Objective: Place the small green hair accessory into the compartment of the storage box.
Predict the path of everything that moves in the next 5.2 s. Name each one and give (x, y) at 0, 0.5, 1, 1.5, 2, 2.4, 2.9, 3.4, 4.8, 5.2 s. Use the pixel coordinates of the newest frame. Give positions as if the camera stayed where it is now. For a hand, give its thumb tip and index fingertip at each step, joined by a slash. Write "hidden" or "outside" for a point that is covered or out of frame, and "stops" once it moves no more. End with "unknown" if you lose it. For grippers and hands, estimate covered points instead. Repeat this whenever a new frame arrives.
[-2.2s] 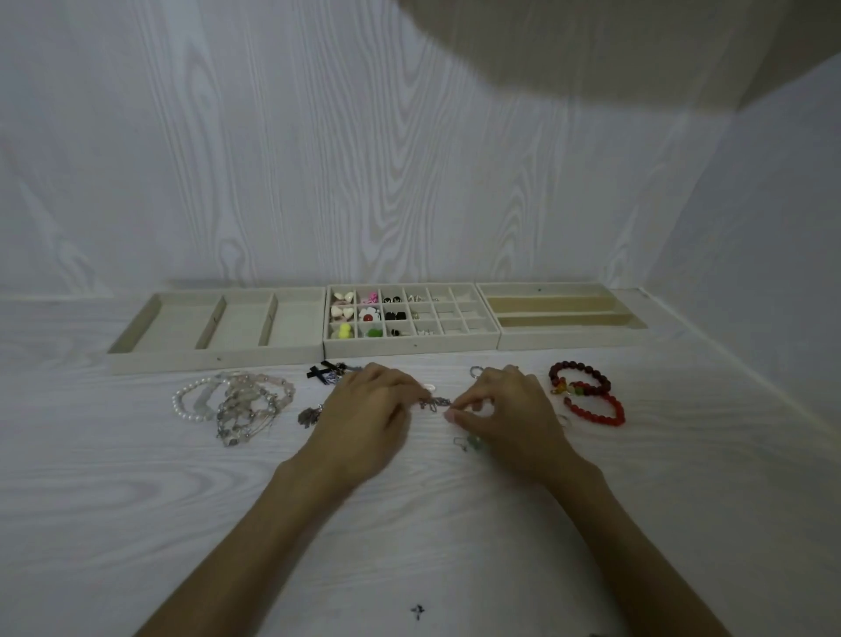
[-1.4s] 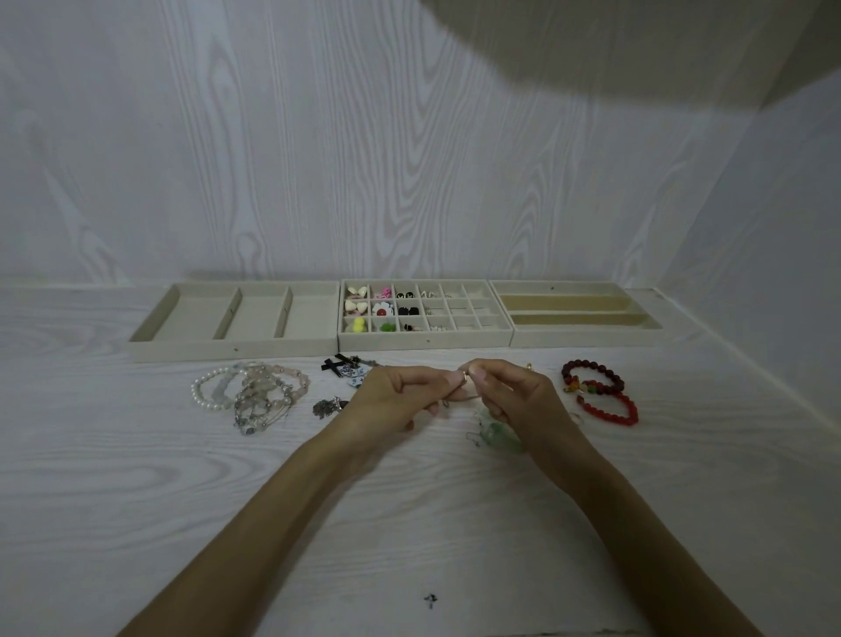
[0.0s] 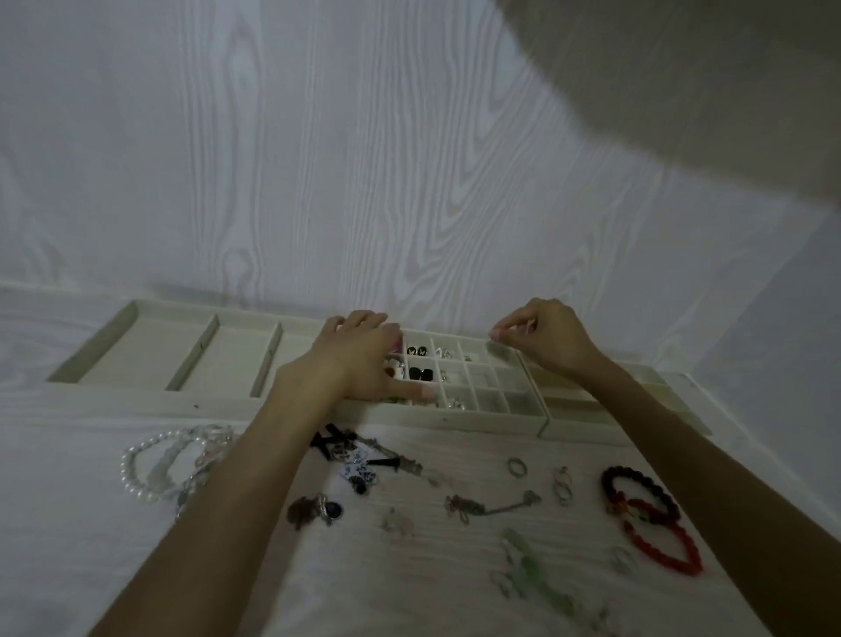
tiny silver earring: (493, 338) (471, 356) (470, 358) (477, 358) stops
green drop earring: (553, 596) (553, 596) (553, 596) (553, 596) (553, 596) (553, 596) (553, 596) (553, 596) (515, 412) (500, 329)
left hand: (432, 390)/(405, 329) (394, 407)/(356, 355) (395, 408)/(356, 363) (474, 321)/(492, 330) (469, 352)/(479, 354) (472, 352)/(476, 352) (472, 336)/(485, 336) (444, 493)/(478, 470) (490, 431)/(502, 422) (480, 316)/(479, 316)
right hand: (492, 331)/(489, 331) (471, 349)/(473, 350) (473, 353)/(474, 351) (522, 336)/(483, 353) (507, 346)/(472, 356) (503, 346)/(471, 356) (534, 361)/(506, 371) (634, 567)/(600, 555) (534, 410)/(536, 407) (524, 329)/(528, 327)

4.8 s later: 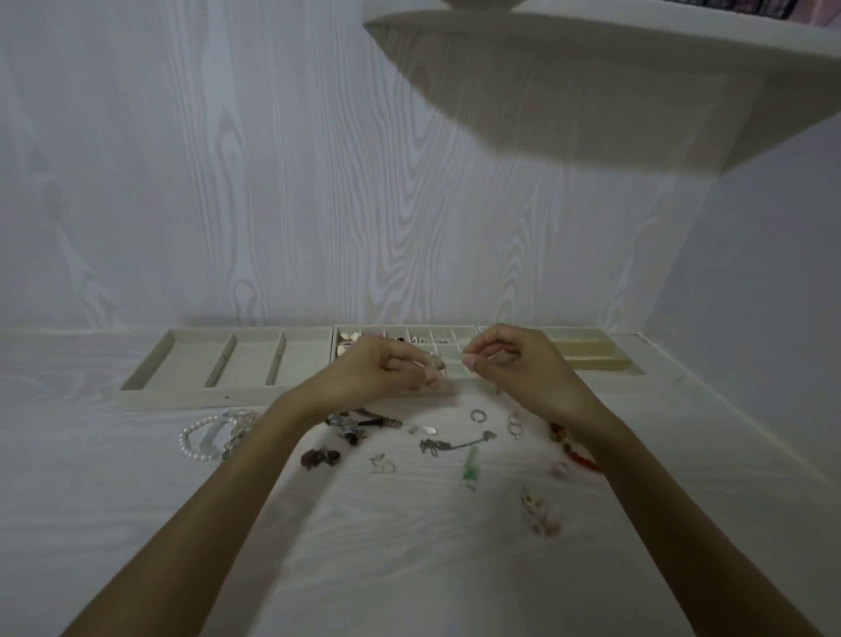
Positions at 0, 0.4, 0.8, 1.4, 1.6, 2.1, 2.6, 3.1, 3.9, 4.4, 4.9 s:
green drop earring: (449, 361) (448, 309) (452, 343) (447, 355) stops
green drop earring: (470, 469) (470, 469) (470, 469) (470, 469) (470, 469) (470, 469) (470, 469) (467, 464) (457, 316) (457, 338) (452, 352)
left hand: (432, 376)/(443, 370) (431, 302)/(431, 302) (442, 336)/(447, 333) (442, 339)/(449, 335) (443, 335)/(444, 330) (444, 338)/(454, 336) (438, 327)/(453, 329) (441, 442)/(453, 449) (449, 327)/(453, 322) (454, 346)/(455, 339) (441, 340)/(447, 337)
right hand: (461, 357)/(463, 355) (465, 307)/(469, 305) (463, 342)/(467, 341) (454, 350)/(449, 350) (467, 346)/(449, 351) (480, 339)/(447, 343) (481, 342)/(462, 346) (475, 451)/(458, 448) (470, 313)/(463, 305) (469, 335)/(465, 331) (458, 350)/(458, 345)

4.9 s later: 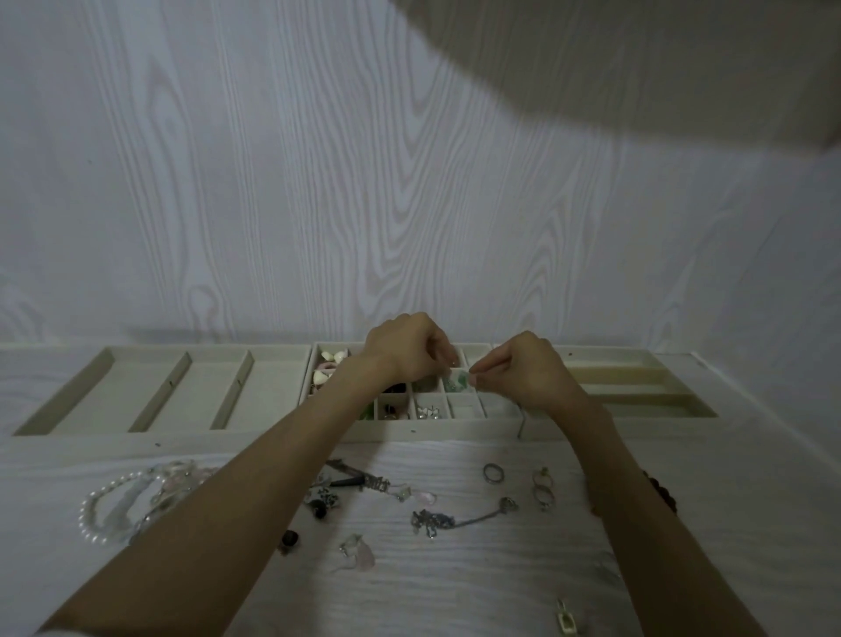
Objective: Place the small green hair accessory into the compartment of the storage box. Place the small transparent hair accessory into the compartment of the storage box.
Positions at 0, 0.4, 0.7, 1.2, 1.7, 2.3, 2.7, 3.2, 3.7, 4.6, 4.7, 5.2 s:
translucent pink drop earring: (419, 495) (419, 495) (419, 495) (419, 495) (419, 495) (419, 495) (419, 495) (419, 495) (417, 476) (469, 360) (475, 364) (464, 402)
left hand: (447, 365)/(455, 360) (456, 371)/(457, 362) (454, 373)/(460, 370) (428, 368)/(460, 373) (431, 367)/(464, 371) (439, 368)/(458, 375) (400, 379)/(431, 376) (346, 473)/(389, 459) (404, 497)/(419, 456) (458, 353)/(452, 347) (460, 358)/(459, 349) (454, 383)/(462, 375)
right hand: (468, 379)/(468, 371) (457, 377)/(453, 371) (476, 370)/(459, 370) (497, 378)/(452, 374) (501, 373)/(459, 378) (501, 371)/(460, 383) (503, 382)/(469, 383) (415, 497)/(417, 476) (419, 492)/(416, 479) (485, 362)/(486, 352) (490, 370)/(489, 359) (466, 406)/(467, 403)

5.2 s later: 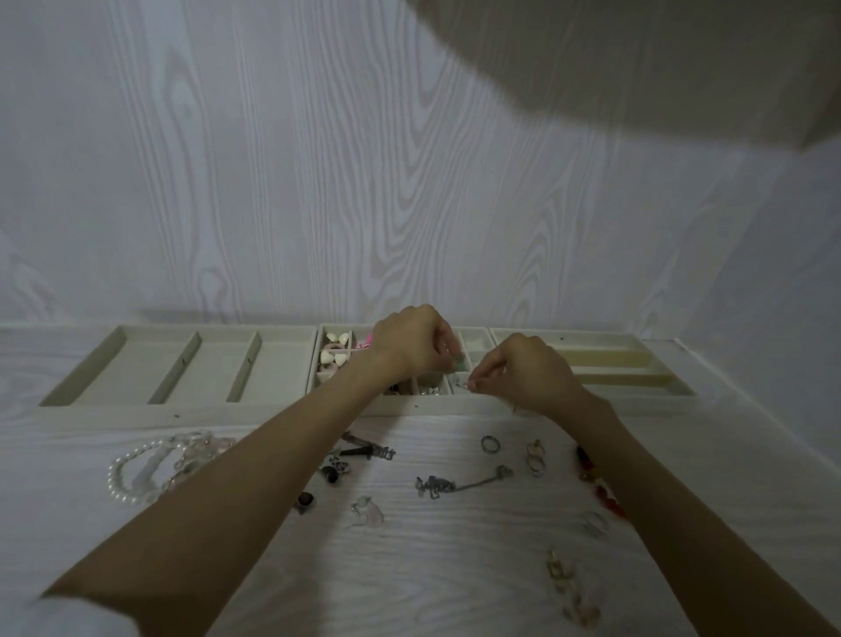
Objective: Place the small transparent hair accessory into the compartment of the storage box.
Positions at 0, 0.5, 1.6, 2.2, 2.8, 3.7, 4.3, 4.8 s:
translucent pink drop earring: (368, 511) (368, 511) (368, 511) (368, 511) (368, 511) (478, 341) (471, 380) (462, 383)
left hand: (454, 363)/(461, 356) (460, 369)/(457, 362) (439, 373)/(471, 374) (437, 361)/(469, 363) (350, 488)/(369, 484) (465, 353)/(467, 347) (457, 379)/(467, 379) (463, 369)/(465, 371)
right hand: (465, 384)/(466, 381) (470, 382)/(469, 375) (508, 379)/(456, 381) (494, 370)/(459, 376) (351, 526)/(373, 508) (490, 338)/(494, 334) (478, 384)/(479, 382) (458, 382)/(462, 377)

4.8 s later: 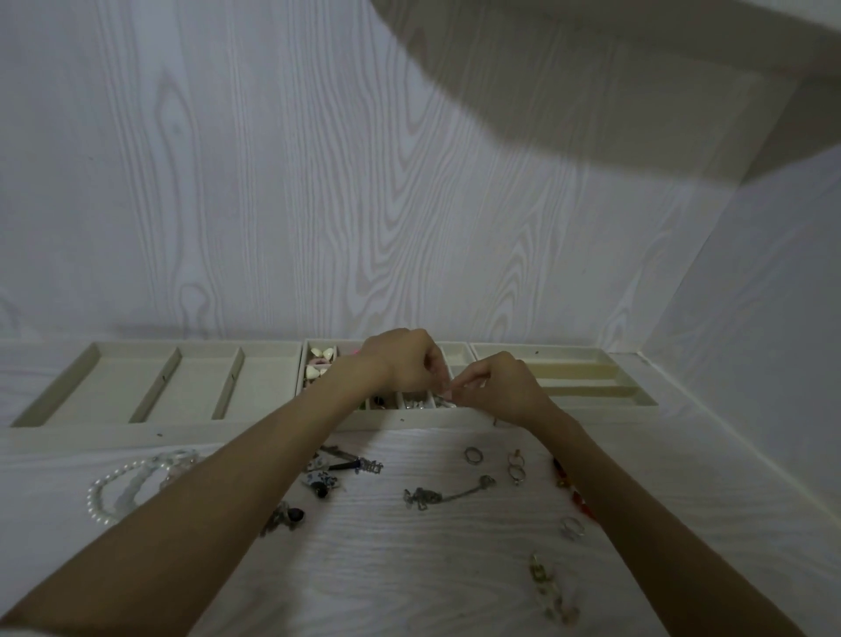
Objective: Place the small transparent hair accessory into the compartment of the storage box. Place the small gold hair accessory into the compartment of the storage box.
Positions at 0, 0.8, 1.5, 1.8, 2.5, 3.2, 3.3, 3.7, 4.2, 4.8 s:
small gold dangling earring: (552, 608) (552, 608) (552, 608) (552, 608) (552, 608) (555, 474) (549, 433) (503, 342) (469, 343) (455, 355)
left hand: (447, 383)/(449, 384) (429, 388)/(450, 385) (435, 374)/(450, 376) (429, 392)/(446, 395) (536, 561)/(552, 551) (549, 477)/(562, 459) (539, 447)/(543, 439) (480, 326)/(480, 323) (459, 334)/(459, 332) (455, 341)/(457, 338)
right hand: (442, 396)/(446, 391) (491, 403)/(440, 393) (497, 386)/(452, 400) (536, 411)/(504, 420) (580, 615)/(560, 585) (561, 462)/(554, 452) (561, 437)/(558, 430) (537, 351)/(527, 343) (478, 348)/(482, 345) (457, 356)/(463, 353)

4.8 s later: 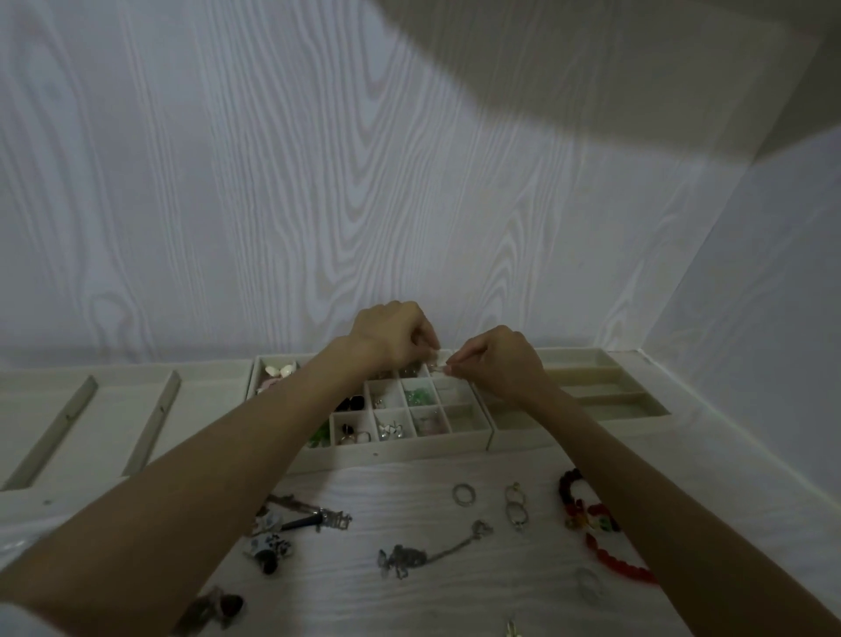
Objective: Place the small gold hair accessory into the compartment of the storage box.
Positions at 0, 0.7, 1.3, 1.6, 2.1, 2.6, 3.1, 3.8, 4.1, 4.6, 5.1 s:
small gold dangling earring: outside outside outside outside outside (563, 508) (471, 327) (443, 362) stops
left hand: (438, 350)/(441, 345) (426, 362)/(440, 371) (430, 355)/(445, 366) (500, 513)/(524, 519) outside (547, 519)/(561, 500) (456, 325)/(460, 323) (437, 345)/(444, 339) (425, 338)/(444, 341) (419, 352)/(443, 351) (425, 357)/(446, 350)
right hand: (441, 367)/(448, 362) (472, 351)/(436, 353) (500, 367)/(462, 373) (563, 535)/(539, 533) outside (598, 517)/(580, 514) (491, 339)/(483, 322) (454, 367)/(447, 358) (442, 366)/(443, 357) (484, 364)/(442, 360) (475, 360)/(438, 363)

